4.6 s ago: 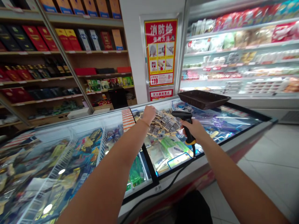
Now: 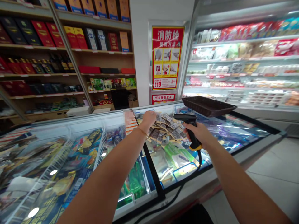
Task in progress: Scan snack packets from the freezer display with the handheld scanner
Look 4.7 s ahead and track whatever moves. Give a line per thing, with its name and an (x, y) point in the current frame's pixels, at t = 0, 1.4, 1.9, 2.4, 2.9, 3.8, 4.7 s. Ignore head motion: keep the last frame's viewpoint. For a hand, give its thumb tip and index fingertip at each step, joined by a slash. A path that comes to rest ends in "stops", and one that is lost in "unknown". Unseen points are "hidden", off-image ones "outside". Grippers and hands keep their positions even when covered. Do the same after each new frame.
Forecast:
black and yellow barcode scanner: (190, 124) (123, 146) (123, 145) (120, 147) (118, 149) (144, 136) (194, 123)
small clear snack packet with yellow edge: hidden (41, 151) (80, 147) (92, 137) (92, 138) (108, 135) (170, 119)
left hand: (155, 113)/(155, 113) (55, 156)/(49, 156) (79, 154)/(70, 146) (92, 140)/(88, 141) (92, 143)/(88, 142) (107, 137)/(101, 135) (168, 119)/(166, 118)
right hand: (181, 125)/(186, 127) (114, 150)/(121, 150) (116, 149)/(122, 149) (112, 154)/(119, 154) (111, 157)/(118, 157) (138, 139)/(142, 141) (186, 124)/(190, 126)

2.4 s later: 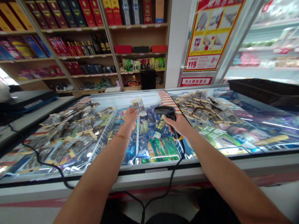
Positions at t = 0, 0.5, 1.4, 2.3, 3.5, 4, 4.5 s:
black and yellow barcode scanner: (169, 115) (168, 116) (195, 108) (265, 100) (174, 113) (175, 115) (171, 116)
small clear snack packet with yellow edge: (139, 106) (139, 107) (152, 106) (217, 98) hidden hidden hidden
small clear snack packet with yellow edge: hidden hidden hidden hidden hidden (136, 108) (143, 108)
left hand: (139, 109)/(136, 109) (139, 111)/(136, 110) (151, 108)/(146, 105) (215, 98)/(212, 97) (118, 111)/(117, 111) (134, 109)/(132, 107) (141, 110)/(139, 108)
right hand: (162, 119)/(168, 121) (162, 122)/(167, 123) (188, 110)/(193, 112) (250, 100)/(256, 103) (167, 116)/(172, 117) (168, 117)/(173, 119) (165, 120)/(170, 122)

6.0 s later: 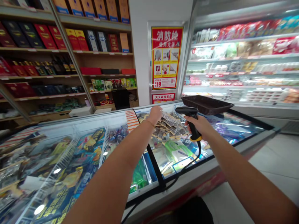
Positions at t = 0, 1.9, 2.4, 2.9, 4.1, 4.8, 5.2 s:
black and yellow barcode scanner: (191, 117) (132, 140) stops
small clear snack packet with yellow edge: hidden hidden hidden hidden (62, 149) (112, 130) (110, 130)
left hand: (161, 113)/(163, 111) (44, 165)/(15, 164) unknown
right hand: (182, 118)/(187, 119) (125, 145)/(131, 145) (125, 147)/(131, 147) (123, 149)/(129, 150) (123, 148)/(130, 147) stops

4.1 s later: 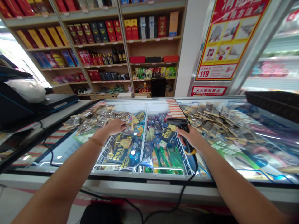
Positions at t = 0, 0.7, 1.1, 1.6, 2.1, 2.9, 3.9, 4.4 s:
black and yellow barcode scanner: (182, 128) (182, 127) (181, 125) (182, 126) (234, 116) (251, 112) (183, 126) (183, 126)
small clear snack packet with yellow edge: (122, 118) (158, 112) (156, 112) (156, 113) (172, 108) (197, 107) hidden hidden
small clear snack packet with yellow edge: hidden hidden hidden hidden hidden hidden (126, 116) (146, 115)
left hand: (125, 127)/(125, 126) (157, 114)/(156, 114) (156, 116)/(155, 114) (156, 116)/(154, 115) (171, 110)/(167, 107) (195, 101)/(191, 101) (135, 119)/(132, 118) (145, 116)/(143, 116)
right hand: (174, 130)/(179, 131) (175, 128)/(180, 130) (175, 129)/(180, 131) (176, 129)/(180, 131) (221, 116)/(228, 119) (236, 112)/(242, 115) (177, 128)/(182, 130) (175, 128)/(181, 130)

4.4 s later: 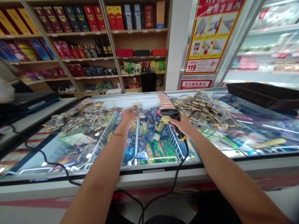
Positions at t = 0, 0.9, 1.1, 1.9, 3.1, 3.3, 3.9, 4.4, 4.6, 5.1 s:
black and yellow barcode scanner: (174, 118) (169, 118) (170, 118) (171, 116) (258, 111) (240, 110) (162, 109) (160, 116) (163, 114) (161, 116)
small clear snack packet with yellow edge: (138, 110) (140, 109) (141, 109) (141, 108) (212, 121) (200, 119) hidden hidden hidden hidden
small clear snack packet with yellow edge: hidden hidden hidden hidden hidden hidden (121, 113) (132, 111) (139, 114) (119, 131)
left hand: (137, 111)/(135, 111) (143, 114)/(139, 110) (143, 114)/(139, 110) (143, 113)/(138, 110) (209, 125)/(206, 120) (193, 120)/(192, 117) (123, 114)/(120, 111) (133, 113)/(132, 113) (142, 115)/(137, 113) (119, 133)/(116, 129)
right hand: (167, 119)/(172, 121) (166, 123)/(170, 126) (166, 122)/(170, 126) (166, 121)/(171, 122) (243, 112)/(252, 115) (227, 111)/(234, 115) (156, 111)/(161, 113) (154, 119)/(159, 120) (157, 118)/(161, 119) (155, 119)/(158, 119)

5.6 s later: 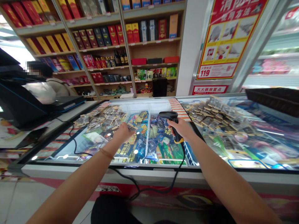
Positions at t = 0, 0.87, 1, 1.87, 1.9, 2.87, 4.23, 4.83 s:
small clear snack packet with yellow edge: (130, 127) (149, 116) (151, 114) (155, 114) (155, 114) (153, 117) (152, 114) (151, 115)

